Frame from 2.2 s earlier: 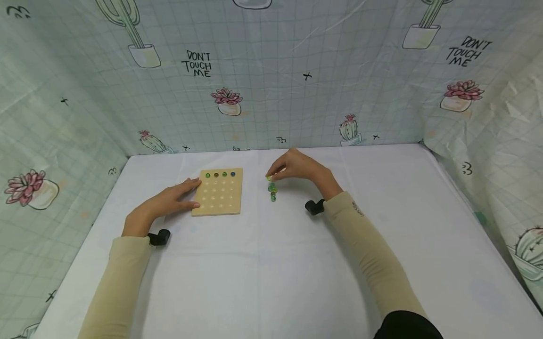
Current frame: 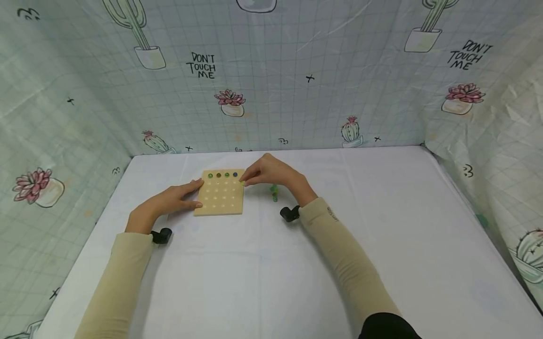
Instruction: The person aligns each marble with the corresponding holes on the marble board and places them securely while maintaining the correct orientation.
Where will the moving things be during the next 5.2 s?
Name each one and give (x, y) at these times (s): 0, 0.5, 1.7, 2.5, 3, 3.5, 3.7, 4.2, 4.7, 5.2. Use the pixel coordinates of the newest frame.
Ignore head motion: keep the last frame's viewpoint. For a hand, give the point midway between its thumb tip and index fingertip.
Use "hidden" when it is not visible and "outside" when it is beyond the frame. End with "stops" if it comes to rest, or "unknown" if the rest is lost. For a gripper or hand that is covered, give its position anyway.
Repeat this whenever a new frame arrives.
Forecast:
yellow glass marble: (243, 183) (237, 180) (222, 183) (215, 177) (211, 182) stops
right hand: (241, 185) (234, 182) (220, 184) (212, 178) (207, 181) (205, 182) (205, 182) (208, 181) (223, 178) (250, 174)

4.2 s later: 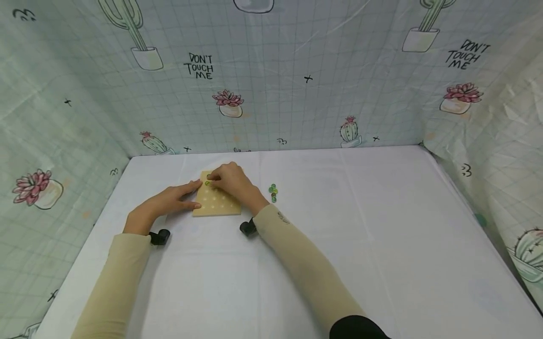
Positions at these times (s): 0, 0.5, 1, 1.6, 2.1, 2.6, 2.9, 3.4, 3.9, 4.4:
right hand: (206, 182) (221, 179) (249, 175) (266, 182) (273, 187) (271, 189) (272, 188) (272, 188) (270, 186) (265, 186)

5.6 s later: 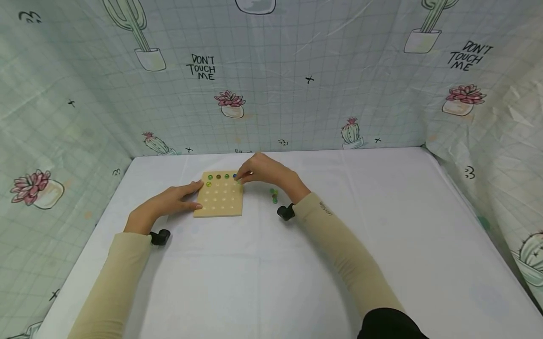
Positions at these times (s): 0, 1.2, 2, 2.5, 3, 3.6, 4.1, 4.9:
green glass marble: (238, 180) (217, 182) stops
right hand: (237, 183) (215, 183) (212, 182) (213, 182) (217, 183) (245, 182) (269, 186) (274, 194)

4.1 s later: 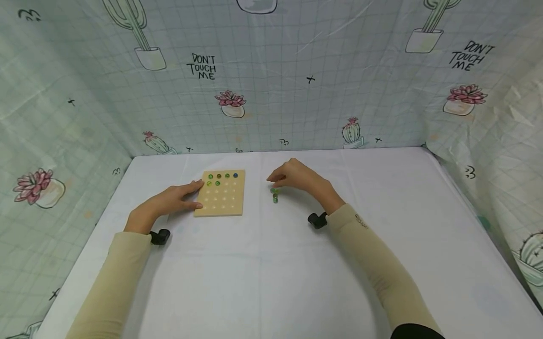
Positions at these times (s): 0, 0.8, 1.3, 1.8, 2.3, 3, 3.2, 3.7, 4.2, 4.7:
yellow glass marble: (277, 191) (277, 192) (278, 191) (275, 189) (270, 189) (262, 189) (258, 187) (249, 186) (243, 186) (237, 184)
right hand: (269, 186) (275, 193) (276, 193) (273, 192) (268, 191) (260, 190) (256, 189) (246, 188) (240, 188) (235, 187)

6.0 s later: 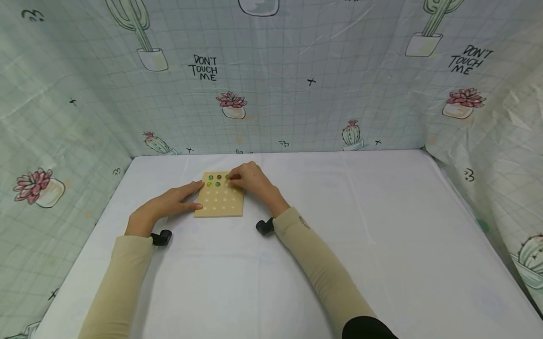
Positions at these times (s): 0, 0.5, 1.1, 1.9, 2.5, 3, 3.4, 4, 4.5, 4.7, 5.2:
green glass marble: hidden hidden hidden (272, 191) (273, 191) (271, 192) (269, 191) (264, 187) (258, 185) (255, 184) (245, 182)
right hand: (225, 181) (224, 181) (226, 183) (268, 184) (273, 192) (270, 194) (268, 194) (263, 188) (257, 187) (253, 187) (244, 186)

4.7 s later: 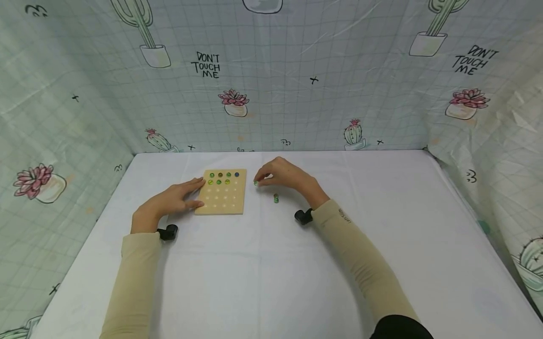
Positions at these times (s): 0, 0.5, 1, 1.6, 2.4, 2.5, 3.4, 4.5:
green glass marble: (256, 183) (246, 180) (241, 180) (237, 179) stops
right hand: (254, 185) (245, 184) (239, 183) (235, 181) stops

